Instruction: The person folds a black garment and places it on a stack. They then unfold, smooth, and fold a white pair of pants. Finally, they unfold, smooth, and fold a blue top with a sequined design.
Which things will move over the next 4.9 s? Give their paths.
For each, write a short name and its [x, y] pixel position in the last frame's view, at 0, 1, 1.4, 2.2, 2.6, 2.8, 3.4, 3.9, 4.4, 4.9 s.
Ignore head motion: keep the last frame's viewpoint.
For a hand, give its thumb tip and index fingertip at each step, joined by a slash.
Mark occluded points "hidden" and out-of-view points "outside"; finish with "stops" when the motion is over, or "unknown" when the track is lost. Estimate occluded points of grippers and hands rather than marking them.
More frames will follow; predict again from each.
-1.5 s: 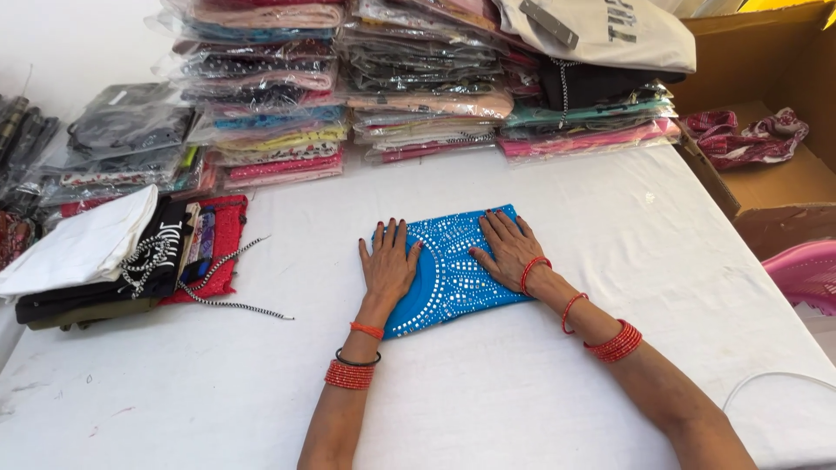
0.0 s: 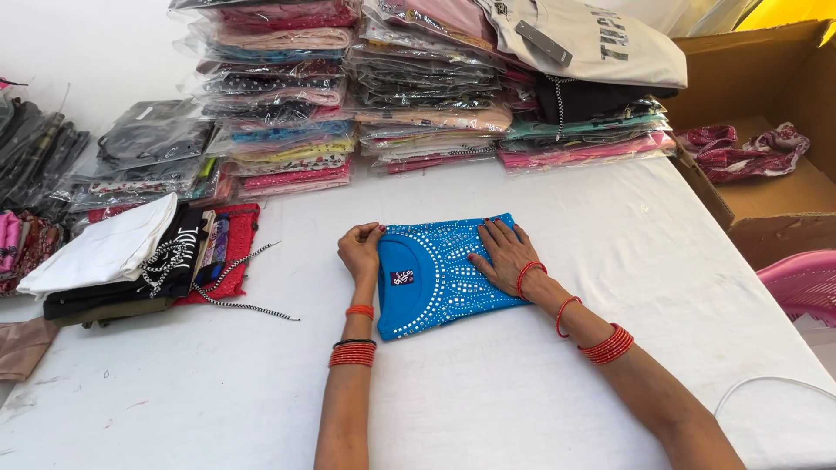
left hand: [383, 229]/[379, 226] [453, 322]/[448, 280] [447, 330]/[443, 304] [435, 316]/[438, 299] [441, 315]/[438, 307] [447, 321]/[439, 308] [439, 314]/[438, 307] [447, 319]/[441, 302] [439, 312]/[439, 303] [440, 311]/[440, 303]
right hand: [470, 257]/[481, 226] [467, 266]/[477, 224] [487, 314]/[479, 273] [477, 316]/[476, 296] [467, 313]/[467, 300] [465, 314]/[461, 298] [460, 314]/[458, 300] stops

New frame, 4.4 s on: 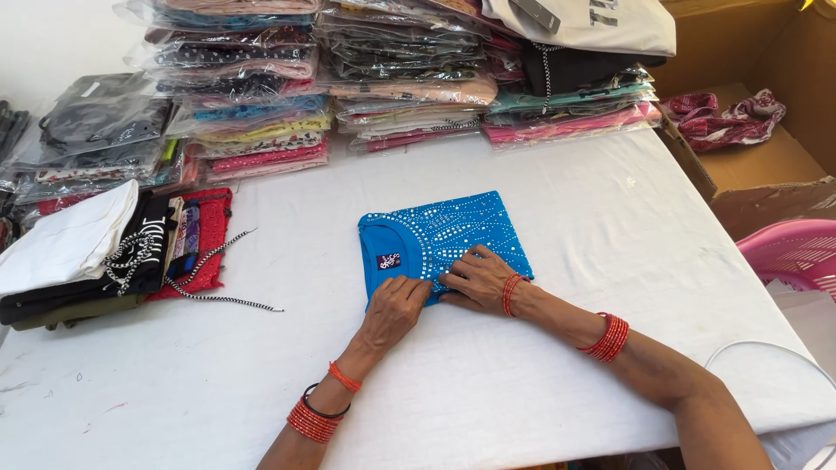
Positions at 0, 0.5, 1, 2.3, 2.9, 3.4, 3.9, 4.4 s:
left hand: [427, 294]/[427, 285] [428, 293]/[428, 285] [424, 298]/[427, 289] [383, 255]/[353, 235] [377, 257]/[359, 265] [393, 261]/[369, 259] [398, 265]/[369, 228] [405, 273]/[394, 238]
right hand: [443, 298]/[440, 283] [448, 294]/[442, 282] [449, 293]/[440, 282] [470, 256]/[474, 215] [471, 256]/[479, 216] [493, 229]/[504, 202] stops

